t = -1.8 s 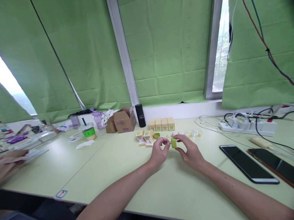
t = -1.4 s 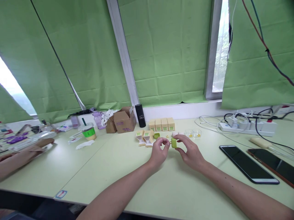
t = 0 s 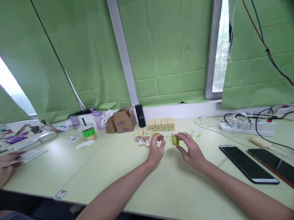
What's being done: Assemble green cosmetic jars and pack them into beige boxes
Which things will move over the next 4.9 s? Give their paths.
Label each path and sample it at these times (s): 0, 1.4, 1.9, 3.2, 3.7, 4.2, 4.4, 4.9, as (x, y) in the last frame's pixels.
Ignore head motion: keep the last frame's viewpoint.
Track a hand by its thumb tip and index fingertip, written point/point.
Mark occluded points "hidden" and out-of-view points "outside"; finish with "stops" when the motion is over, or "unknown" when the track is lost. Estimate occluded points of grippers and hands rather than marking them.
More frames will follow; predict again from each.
green jar lid with yellow loop: (175, 141) (173, 142) (173, 142) (175, 143) (172, 142) (167, 139) stops
left hand: (164, 140)/(164, 138) (171, 146)/(171, 138) (172, 146)/(171, 138) (170, 149)/(175, 139) (170, 147)/(172, 139) (168, 145)/(164, 136) stops
right hand: (180, 145)/(174, 136) (179, 146)/(172, 143) (179, 146)/(172, 143) (178, 139)/(178, 143) (179, 140)/(178, 142) (184, 136)/(181, 132) (183, 135)/(180, 133) (180, 131)/(179, 129)

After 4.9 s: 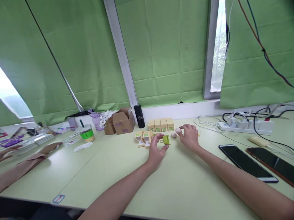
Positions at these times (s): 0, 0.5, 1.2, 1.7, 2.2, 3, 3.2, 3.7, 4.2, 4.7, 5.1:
green jar lid with yellow loop: (166, 140) (167, 141) (166, 141) (166, 142) (167, 142) (170, 144) (170, 144) (171, 145) (171, 144) (171, 143) (169, 141)
white jar insert: (178, 131) (182, 133) (179, 141) (178, 143) (176, 141) (174, 144) (174, 144) (175, 145) (175, 144) (175, 143) (173, 143)
left hand: (167, 145)/(164, 136) (168, 146)/(164, 137) (168, 147)/(164, 138) (167, 147)/(164, 138) (168, 148)/(165, 138) (171, 150)/(170, 139) (172, 150)/(170, 140) (173, 151)/(171, 140) (173, 150)/(171, 140) (171, 147)/(172, 138) (170, 146)/(169, 135)
right hand: (179, 131)/(179, 130) (183, 133)/(180, 135) (177, 142)/(179, 137) (175, 143)/(175, 140) (176, 142)/(174, 137) (173, 143)/(173, 143) (174, 143)/(173, 144) (174, 143)/(173, 146) (173, 143)/(171, 139) (174, 142)/(174, 140) (172, 145)/(173, 142)

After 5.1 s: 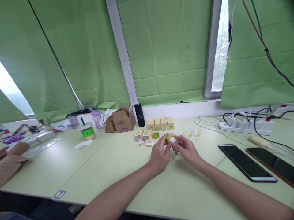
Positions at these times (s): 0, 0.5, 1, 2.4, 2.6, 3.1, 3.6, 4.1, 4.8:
left hand: (170, 144)/(169, 133) (172, 142)/(171, 135) (174, 142)/(172, 137) (172, 140)/(172, 135) (172, 140)/(172, 135) (172, 140)/(173, 135) (173, 139)/(173, 135) (171, 140)/(172, 135) (176, 143)/(173, 134)

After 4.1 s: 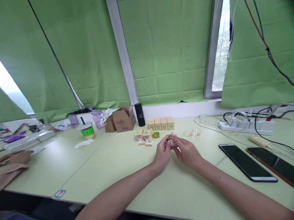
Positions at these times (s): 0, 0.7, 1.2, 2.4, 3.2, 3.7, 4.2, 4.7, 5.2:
green jar lid with yellow loop: (170, 139) (170, 141) (169, 141) (170, 141) (173, 140) (173, 143) (172, 144) (169, 139) (164, 135)
white jar insert: (172, 143) (172, 143) (172, 142) (173, 141) (175, 137) (176, 140) (173, 139) (171, 139) (168, 138)
left hand: (172, 139)/(173, 134) (177, 143)/(174, 134) (177, 142)/(174, 134) (176, 144)/(171, 133) (167, 144)/(170, 135) (167, 146)/(174, 139) (170, 147)/(174, 139) (170, 143)/(169, 135) (167, 136)/(167, 136)
right hand: (175, 145)/(170, 138) (177, 146)/(171, 140) (176, 145)/(170, 140) (177, 145)/(174, 138) (176, 138)/(176, 136) (175, 138)/(175, 139) (175, 137)/(175, 141) (189, 132)/(185, 132) (200, 135)/(198, 131)

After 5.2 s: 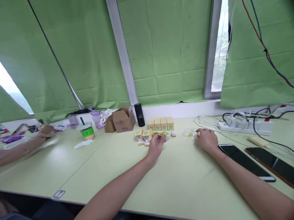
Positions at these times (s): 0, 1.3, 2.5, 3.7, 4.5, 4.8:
green jar lid with yellow loop: (164, 135) (161, 134) (162, 135) (167, 140) (169, 143) (170, 144)
white jar insert: (167, 137) (164, 136) (165, 137) (169, 144) hidden hidden
clear jar base with yellow piece: (196, 134) (171, 151) (175, 142) (172, 145) (171, 147) (171, 148)
left hand: (166, 136)/(166, 136) (161, 133)/(163, 137) (162, 134)/(164, 137) (170, 141)/(169, 139) (171, 143)/(170, 140) (171, 144)/(170, 140)
right hand: (199, 135)/(197, 131) (174, 155)/(172, 145) (177, 141)/(175, 134) (173, 146)/(172, 137) (171, 149)/(171, 139) (171, 149)/(171, 139)

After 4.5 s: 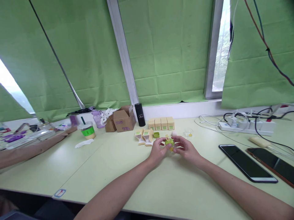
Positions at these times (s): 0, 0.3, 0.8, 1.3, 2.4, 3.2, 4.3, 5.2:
green jar lid with yellow loop: (170, 144) (170, 144) (172, 141) (173, 138) (172, 141) (171, 144) stops
open beige box: (148, 137) (148, 137) (148, 137) (148, 137) (148, 137) (148, 137) (148, 137) (148, 127)
left hand: (172, 144)/(170, 140) (172, 144)/(170, 140) (168, 140)/(168, 137) (170, 145)/(168, 134) (172, 144)/(168, 137) (171, 149)/(170, 140) (149, 139)/(149, 140) (149, 137)/(154, 139)
right hand: (172, 149)/(171, 139) (172, 150)/(171, 139) (174, 144)/(174, 136) (177, 140)/(176, 135) (173, 145)/(177, 133) (179, 144)/(180, 134) (178, 142)/(178, 135) (178, 141)/(177, 135)

